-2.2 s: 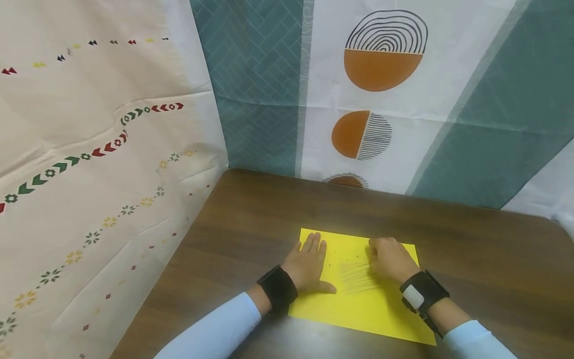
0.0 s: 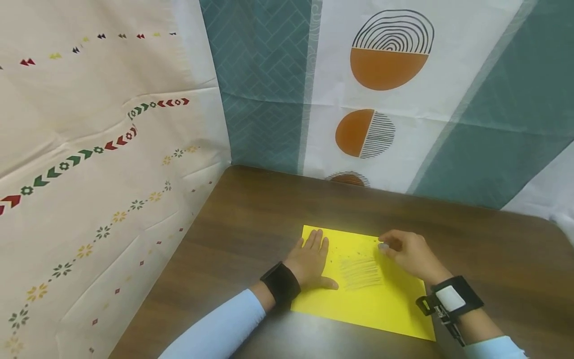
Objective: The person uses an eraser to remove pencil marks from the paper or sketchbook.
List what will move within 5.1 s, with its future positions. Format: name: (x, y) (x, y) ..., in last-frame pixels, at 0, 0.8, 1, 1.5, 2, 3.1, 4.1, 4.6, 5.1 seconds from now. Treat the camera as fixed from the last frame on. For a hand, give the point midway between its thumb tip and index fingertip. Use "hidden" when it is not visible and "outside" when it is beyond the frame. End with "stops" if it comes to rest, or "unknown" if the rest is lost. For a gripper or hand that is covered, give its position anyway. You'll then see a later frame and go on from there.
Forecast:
small grey-white eraser: (383, 247) (369, 253) (375, 249) (379, 253) (374, 257) hidden (381, 262) (375, 261) (363, 254)
right hand: (377, 248) (368, 247) (374, 247) (378, 254) (370, 259) (336, 268) (378, 266) (370, 260) (357, 257)

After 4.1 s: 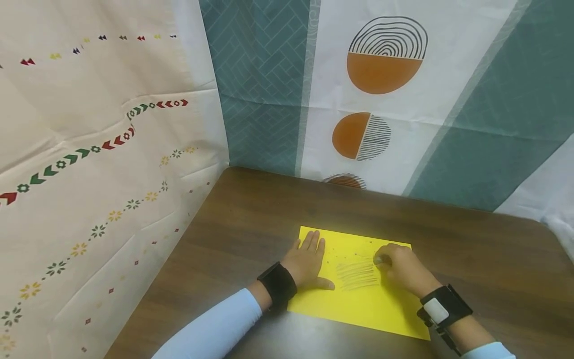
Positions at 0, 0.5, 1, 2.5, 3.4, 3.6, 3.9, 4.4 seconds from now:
small grey-white eraser: (378, 260) (372, 259) (361, 252) (376, 257) (377, 257) (376, 257) (377, 259) (354, 246)
right hand: (375, 264) (368, 258) (355, 255) (379, 262) (379, 262) (379, 261) (374, 260) (350, 248)

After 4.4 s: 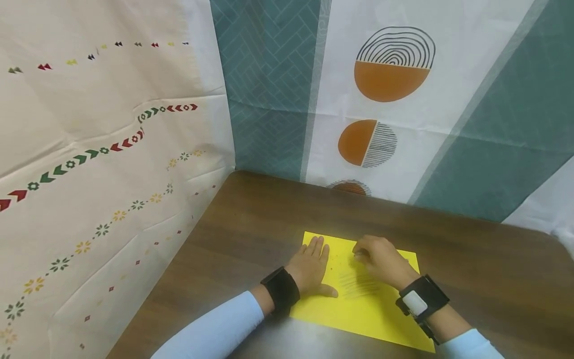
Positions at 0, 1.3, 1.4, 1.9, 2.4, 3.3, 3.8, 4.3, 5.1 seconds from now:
small grey-white eraser: (357, 255) hidden hidden hidden (384, 264) (341, 268) hidden hidden hidden
right hand: (353, 258) (390, 268) (390, 269) (389, 270) (387, 269) (338, 270) (332, 278) unknown

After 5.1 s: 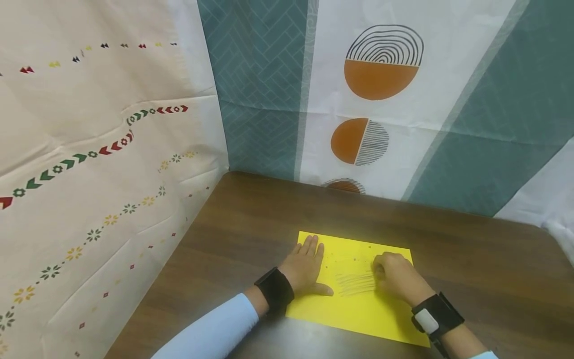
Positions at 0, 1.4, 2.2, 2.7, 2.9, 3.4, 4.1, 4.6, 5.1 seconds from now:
small grey-white eraser: hidden (349, 267) (329, 272) hidden hidden hidden (376, 258) (343, 249) (354, 254)
right hand: (379, 276) (347, 270) (332, 279) (382, 273) (385, 272) (382, 273) (373, 262) (340, 251) (353, 255)

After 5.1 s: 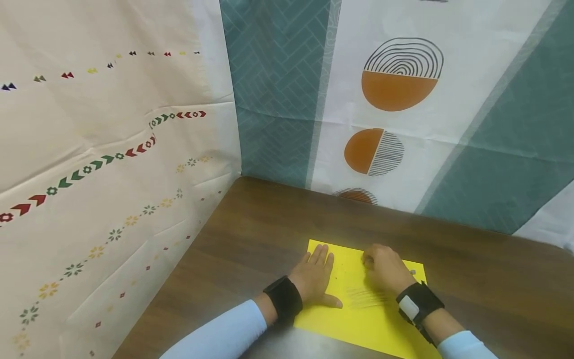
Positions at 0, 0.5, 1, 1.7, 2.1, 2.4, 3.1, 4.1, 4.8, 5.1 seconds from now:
small grey-white eraser: (367, 263) (379, 261) (379, 262) (354, 259) (337, 263) hidden hidden (370, 269) (339, 269) hidden
right hand: (365, 264) (379, 263) (380, 263) (350, 259) (334, 264) (335, 267) (380, 270) (367, 268) (337, 272) (339, 283)

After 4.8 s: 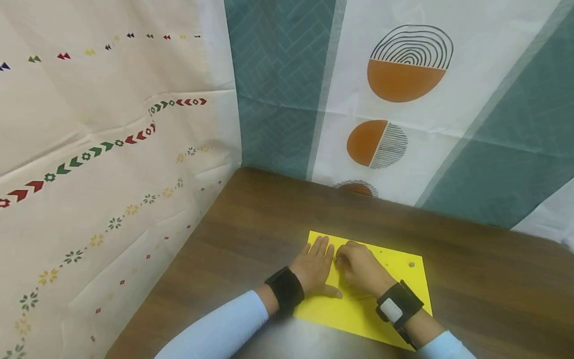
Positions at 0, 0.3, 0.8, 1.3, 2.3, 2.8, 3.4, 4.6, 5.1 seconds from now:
small grey-white eraser: (339, 262) hidden hidden hidden (359, 257) (344, 271) hidden (390, 271) (365, 255)
right hand: (336, 265) (338, 276) (342, 274) (349, 276) (354, 260) (341, 274) (356, 279) (385, 272) (360, 258)

